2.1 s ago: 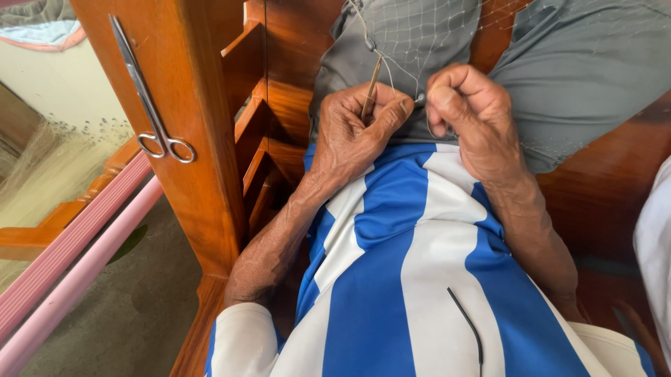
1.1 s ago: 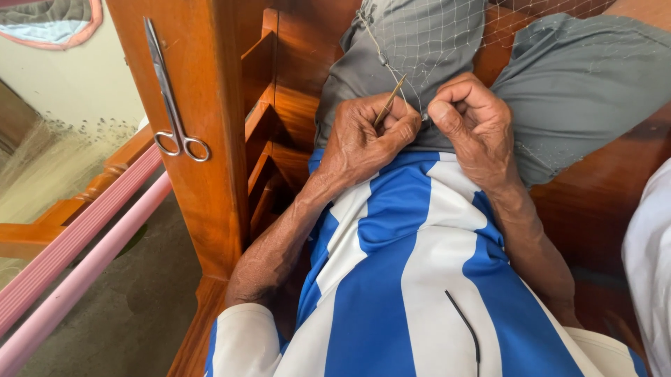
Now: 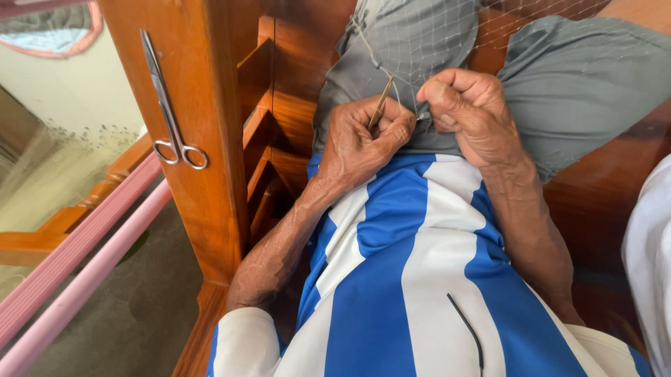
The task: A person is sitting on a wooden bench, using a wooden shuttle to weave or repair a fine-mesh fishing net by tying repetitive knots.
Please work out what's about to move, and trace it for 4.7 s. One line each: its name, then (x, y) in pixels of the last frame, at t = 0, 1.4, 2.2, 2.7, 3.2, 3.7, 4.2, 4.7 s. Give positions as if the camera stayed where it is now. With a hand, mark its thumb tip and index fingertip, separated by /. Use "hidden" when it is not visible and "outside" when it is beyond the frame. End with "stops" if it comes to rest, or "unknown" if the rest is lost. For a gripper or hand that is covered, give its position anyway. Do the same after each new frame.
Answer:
wooden netting shuttle: (379, 109) (443, 228) (467, 209) (563, 172) (483, 200) (466, 184) (378, 115) (367, 99)
fine-mesh fishing net: (440, 47) (442, 24) (445, 22) (454, 11) (435, 21) (446, 20) (443, 33) (440, 28)
left hand: (409, 121)/(407, 134) (439, 229)/(422, 216) (456, 211)/(437, 206) (509, 183)/(489, 190) (468, 195)/(449, 203) (467, 193)/(437, 188) (418, 113)/(417, 103) (412, 95)/(413, 94)
right hand: (431, 86)/(422, 99) (429, 89)/(416, 97) (428, 90)/(422, 91) (413, 102)/(409, 98) (418, 88)/(408, 90) (440, 60)/(419, 77) (438, 98)/(422, 101) (430, 96)/(424, 98)

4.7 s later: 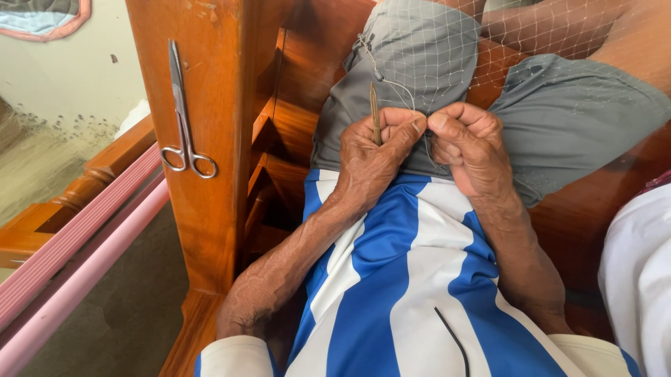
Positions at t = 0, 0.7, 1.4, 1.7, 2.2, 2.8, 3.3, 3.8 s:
wooden netting shuttle: (376, 119) (387, 116) (390, 120) (391, 116) (392, 117) (387, 118) stops
fine-mesh fishing net: (451, 59) (453, 57) (446, 65) (448, 67) (456, 68) (455, 57) (469, 47) (466, 52)
left hand: (421, 120)/(421, 118) (428, 116)/(429, 119) (434, 129)/(431, 112) (433, 124)/(435, 130) (430, 126)/(429, 134) (429, 130)/(426, 124) stops
right hand: (436, 120)/(429, 121) (444, 110)/(438, 109) (448, 115)/(443, 118) (447, 119)/(447, 123) (438, 105)/(430, 113) (445, 99)/(434, 104) (434, 115)/(420, 105) (435, 111)/(430, 114)

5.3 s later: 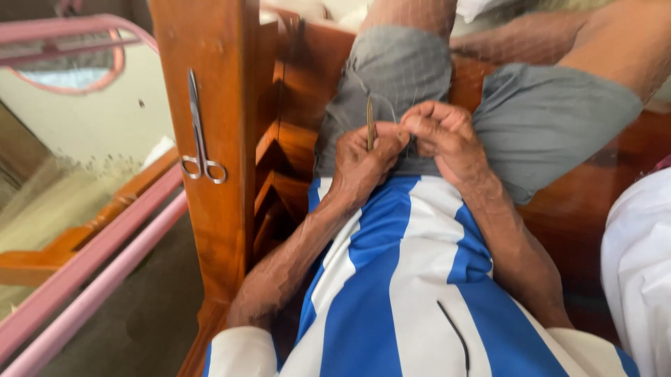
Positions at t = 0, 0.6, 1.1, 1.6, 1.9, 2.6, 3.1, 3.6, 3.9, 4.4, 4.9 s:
wooden netting shuttle: (370, 127) (372, 131) (414, 169) (457, 209) (469, 213) (402, 165) (452, 240) (438, 203) (384, 143) (469, 242) (567, 172)
fine-mesh fishing net: (432, 68) (429, 78) (420, 76) (423, 84) (424, 77) (424, 83) (424, 76) (424, 70) (427, 72) (425, 74) (416, 74)
left hand: (404, 139)/(407, 138) (405, 135)/(409, 133) (414, 164)/(420, 161) (453, 211)/(441, 207) (457, 208)/(449, 209) (407, 176)/(395, 177) (440, 235)/(435, 227) (450, 210)/(455, 205) (396, 141)/(394, 170) (484, 227)/(460, 223) (546, 155)/(528, 165)
right hand: (410, 124)/(403, 120) (416, 125)/(414, 124) (418, 122)/(413, 124) (425, 120)/(416, 126) (422, 115)/(415, 121) (422, 151)/(400, 141) (427, 147)/(411, 123) (447, 144)/(420, 129) (441, 137)/(426, 118) (430, 137)/(419, 119) (413, 135)/(403, 123)

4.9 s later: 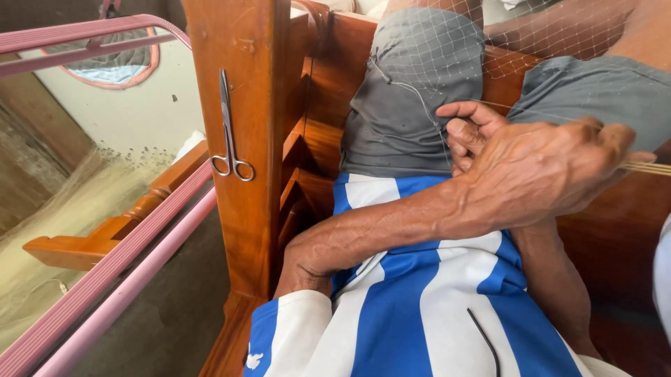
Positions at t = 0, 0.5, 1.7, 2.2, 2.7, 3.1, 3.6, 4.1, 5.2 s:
wooden netting shuttle: (634, 167) (508, 208) hidden (401, 115) (393, 128) (409, 136) (414, 139) (423, 143) (483, 150)
fine-mesh fishing net: (456, 59) (471, 50) (472, 60) (461, 61) (464, 71) (464, 82) (464, 98) (463, 93) (464, 81)
left hand: (608, 147)/(585, 158) (481, 204)/(475, 213) (471, 137)/(444, 169) (429, 125)/(420, 138) (424, 138)/(428, 152) (421, 142)/(418, 162) (430, 143)/(401, 170) (432, 142)/(405, 169) (472, 180)/(477, 162)
right hand: (450, 125)/(439, 112) (471, 89)/(457, 84) (457, 136)/(444, 111) (440, 153)/(440, 137) (449, 132)/(452, 105) (440, 129)/(439, 123) (451, 142)/(451, 141) (461, 136)/(462, 136) (484, 133)/(469, 106)

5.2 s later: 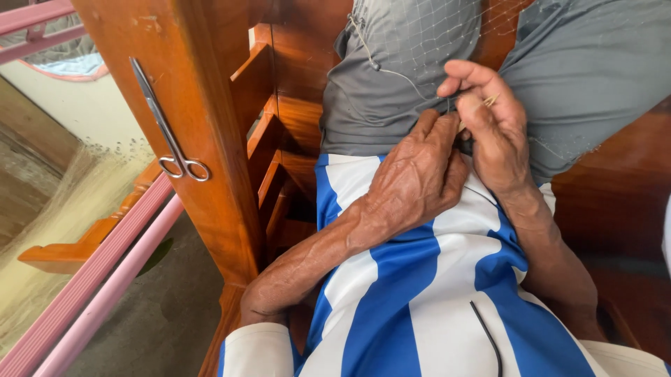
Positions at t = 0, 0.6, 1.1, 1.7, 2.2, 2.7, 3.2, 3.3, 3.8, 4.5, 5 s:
wooden netting shuttle: (467, 123) (464, 128) (468, 125) (473, 139) (485, 145) (463, 167) (466, 159) (466, 159) (470, 160) (449, 161) (489, 138)
metal scissors: (167, 132) (167, 132) (148, 122) (137, 108) (95, 110) (439, 114) (436, 125) (435, 123) (409, 102) (375, 75) (371, 92)
fine-mesh fishing net: (440, 42) (443, 38) (452, 37) (441, 40) (436, 38) (442, 27) (434, 28) (436, 27) (462, 14) (439, 24) (437, 22)
left hand: (455, 158)/(460, 136) (236, 154)/(208, 170) (197, 157)/(165, 157) (142, 116)/(113, 74) (112, 127)/(129, 134) (430, 126)/(442, 112) (421, 152)/(427, 143) (419, 150)/(429, 135) (417, 127)/(432, 82) (402, 106)/(371, 56) (402, 121)/(372, 91)
right hand: (465, 103)/(449, 70) (481, 83)/(458, 68) (471, 78)/(451, 65) (455, 91)/(431, 76) (474, 85)/(444, 69) (454, 99)/(422, 84) (467, 85)/(437, 94) (463, 89)/(434, 98) (470, 88)/(443, 74) (430, 102)/(408, 89) (475, 66)/(449, 57)

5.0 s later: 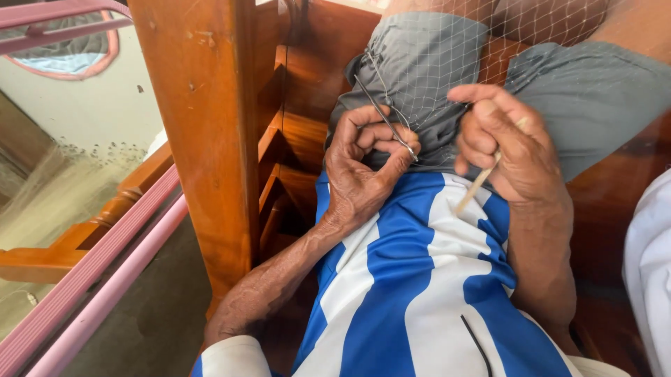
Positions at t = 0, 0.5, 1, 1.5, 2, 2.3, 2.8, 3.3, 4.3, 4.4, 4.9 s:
wooden netting shuttle: (489, 169) (460, 164) (462, 175) (480, 173) (490, 168) (487, 168) (487, 163) (491, 182) (478, 169) (478, 167) (470, 176)
metal scissors: (386, 119) (386, 126) (383, 127) (395, 124) (386, 126) (397, 114) (425, 156) (419, 163) (419, 183) stops
fine-mesh fishing net: (449, 65) (449, 80) (450, 87) (447, 93) (452, 84) (459, 75) (462, 59) (459, 75) stops
left hand: (412, 148)/(386, 119) (409, 157)/(386, 123) (404, 155)/(386, 129) (413, 159)/(397, 129) (395, 158)/(391, 128) (410, 143)/(401, 129) (427, 126)/(415, 137) (423, 144)/(415, 153) (425, 163)/(416, 175) stops
right hand: (480, 105)/(454, 95) (418, 143)/(413, 145) (429, 131)/(420, 134) (448, 129)/(445, 137) (471, 121)/(468, 131) (482, 112)/(472, 116) (484, 110)/(474, 121) (468, 114)/(456, 119) (455, 117)/(444, 115) (452, 117)/(441, 115) (429, 132)/(424, 130)

